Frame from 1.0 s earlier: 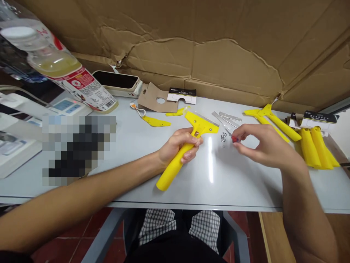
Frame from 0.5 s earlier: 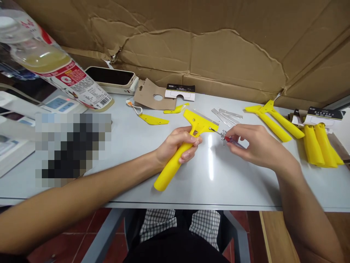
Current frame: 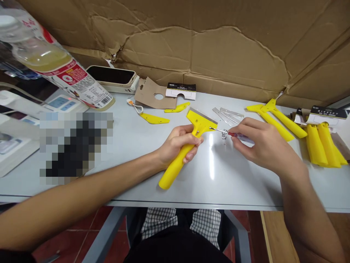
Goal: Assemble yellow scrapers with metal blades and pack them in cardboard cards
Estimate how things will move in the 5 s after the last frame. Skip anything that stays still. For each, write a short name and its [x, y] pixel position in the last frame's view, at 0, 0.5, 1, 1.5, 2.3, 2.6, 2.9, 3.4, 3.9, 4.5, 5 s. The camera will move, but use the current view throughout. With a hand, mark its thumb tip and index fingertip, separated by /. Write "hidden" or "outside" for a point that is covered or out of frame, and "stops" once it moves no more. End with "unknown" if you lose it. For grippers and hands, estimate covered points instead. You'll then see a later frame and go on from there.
screwdriver with clear purple handle: [235, 135] [235, 134] [237, 134] [239, 130] stops
right hand: [234, 138]/[229, 137] [234, 137]/[228, 138] [237, 135]/[238, 139] [238, 133]/[244, 134] [239, 130]/[244, 133] [242, 136]/[245, 128] [240, 131]/[247, 129] [239, 132]/[246, 131] [239, 133]/[248, 134] [242, 133]/[242, 125] [239, 132]/[246, 133]

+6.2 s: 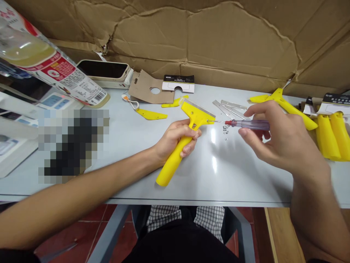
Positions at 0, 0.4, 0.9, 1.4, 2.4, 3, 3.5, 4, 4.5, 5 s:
yellow scraper with metal blade: [184, 142] [185, 142] [185, 142] [185, 142] [185, 142] [185, 141] [188, 142] [189, 144] [201, 142] [202, 141]
screwdriver with clear purple handle: [240, 123] [241, 123] [240, 123] [240, 125] [240, 126] [236, 131] [247, 129] [259, 134] [259, 135] [259, 138]
left hand: [199, 135]/[194, 136] [200, 136]/[195, 137] [199, 136]/[195, 136] [199, 136]/[195, 138] [200, 136]/[196, 137] [199, 133]/[195, 135] [198, 131]/[195, 129] [203, 136]/[201, 137] [210, 136]/[208, 128] [212, 130]/[208, 130]
right hand: [239, 132]/[244, 121] [243, 124]/[248, 127] [242, 128]/[246, 125] [245, 134]/[245, 124] [241, 126]/[246, 127] [236, 134]/[226, 125] [244, 133]/[242, 131] [261, 136]/[260, 136] [236, 122]/[240, 127] [194, 153]/[203, 152]

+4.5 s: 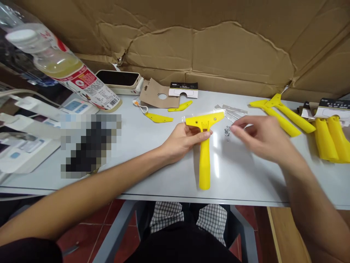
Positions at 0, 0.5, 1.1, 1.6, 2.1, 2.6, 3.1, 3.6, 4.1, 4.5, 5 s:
yellow scraper with metal blade: [205, 142] [206, 141] [213, 132] [213, 132] [212, 132] [211, 132] [207, 141] [205, 143] [205, 142] [204, 143] [203, 146]
left hand: [213, 136]/[211, 130] [215, 131]/[210, 131] [162, 121]/[156, 108] [156, 118]/[151, 109] [158, 122]/[152, 113] [206, 125]/[199, 106] [206, 120]/[203, 127] [206, 119]/[206, 124] [209, 123]/[207, 123] [209, 126]/[206, 125] [213, 132]/[208, 127]
right hand: [236, 124]/[240, 129] [198, 152]/[207, 152] [206, 141]/[215, 143] [206, 142]/[216, 143] [206, 142]/[215, 143] [205, 139]/[211, 138] [201, 150]/[210, 152] [252, 118]/[247, 117] [244, 125]/[234, 127] [239, 128]/[232, 131] [240, 129]/[234, 133]

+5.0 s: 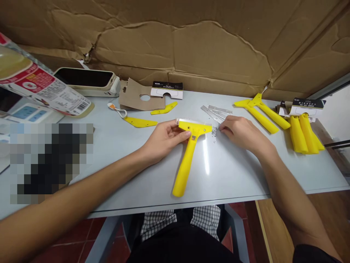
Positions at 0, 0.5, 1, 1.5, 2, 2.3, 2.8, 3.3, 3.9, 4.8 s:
yellow scraper with metal blade: [189, 150] [189, 153] [181, 145] [185, 145] [183, 145] [180, 139] [181, 142] [184, 151] stops
left hand: [198, 136]/[193, 130] [197, 136]/[194, 132] [190, 124]/[188, 124] [194, 134]/[192, 118] [198, 140]/[194, 132] [190, 127]/[188, 126] [189, 128]/[190, 127] [195, 138]/[194, 141] [197, 140]/[196, 142] [197, 141]/[196, 143]
right hand: [225, 130]/[220, 133] [225, 130]/[220, 134] [225, 129]/[218, 133] [224, 129]/[218, 133] [224, 129]/[216, 130] [225, 130]/[218, 131] [224, 131]/[222, 136] [207, 137]/[206, 139] [201, 139]/[206, 137] [199, 140]/[207, 131]

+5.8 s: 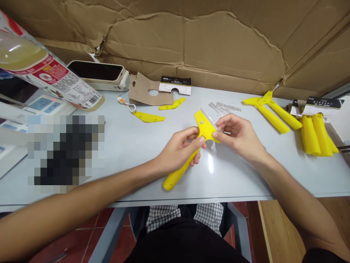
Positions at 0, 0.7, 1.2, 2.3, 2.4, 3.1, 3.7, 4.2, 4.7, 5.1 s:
yellow scraper with metal blade: [193, 147] [192, 145] [192, 145] [192, 141] [192, 141] [187, 147] [187, 146] [186, 145] [188, 140] [189, 140]
left hand: [206, 137]/[205, 142] [205, 135]/[203, 142] [204, 134]/[204, 142] [203, 139]/[194, 122] [201, 142]/[202, 128] [199, 142]/[206, 139] [198, 139]/[204, 139] [198, 139]/[200, 141] [199, 137]/[188, 130] [194, 137]/[200, 132]
right hand: [208, 139]/[217, 128] [216, 136]/[213, 137] [215, 136]/[211, 137] [213, 134]/[220, 123] [212, 134]/[219, 123] [205, 142]/[213, 129] [205, 140]/[212, 129] [205, 140]/[212, 129] [209, 137]/[217, 125] [209, 136]/[217, 124]

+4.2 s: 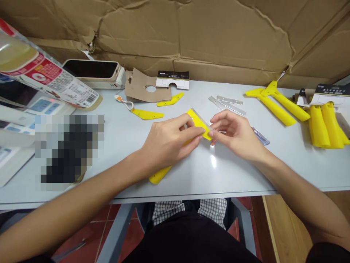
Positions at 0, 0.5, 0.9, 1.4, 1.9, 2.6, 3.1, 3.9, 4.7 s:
yellow scraper with metal blade: [185, 141] [187, 135] [188, 136] [187, 138] [185, 140] [185, 138] [185, 137] [193, 133] [189, 138]
small metal screw: hidden [207, 128] [206, 128] hidden hidden hidden hidden [210, 122] hidden
left hand: [197, 135]/[200, 137] [198, 133]/[187, 126] [193, 133]/[199, 127] [194, 136]/[203, 129] [196, 134]/[203, 132] [196, 132]/[203, 131] [197, 131]/[202, 130] [191, 135]/[206, 123] [196, 127]/[207, 109]
right hand: [205, 136]/[212, 124] [208, 131]/[217, 119] [208, 131]/[217, 119] [208, 130]/[217, 120] [206, 134]/[214, 123] [205, 134]/[214, 122] [206, 134]/[215, 122] [214, 124]/[221, 114] [231, 119]/[232, 118]

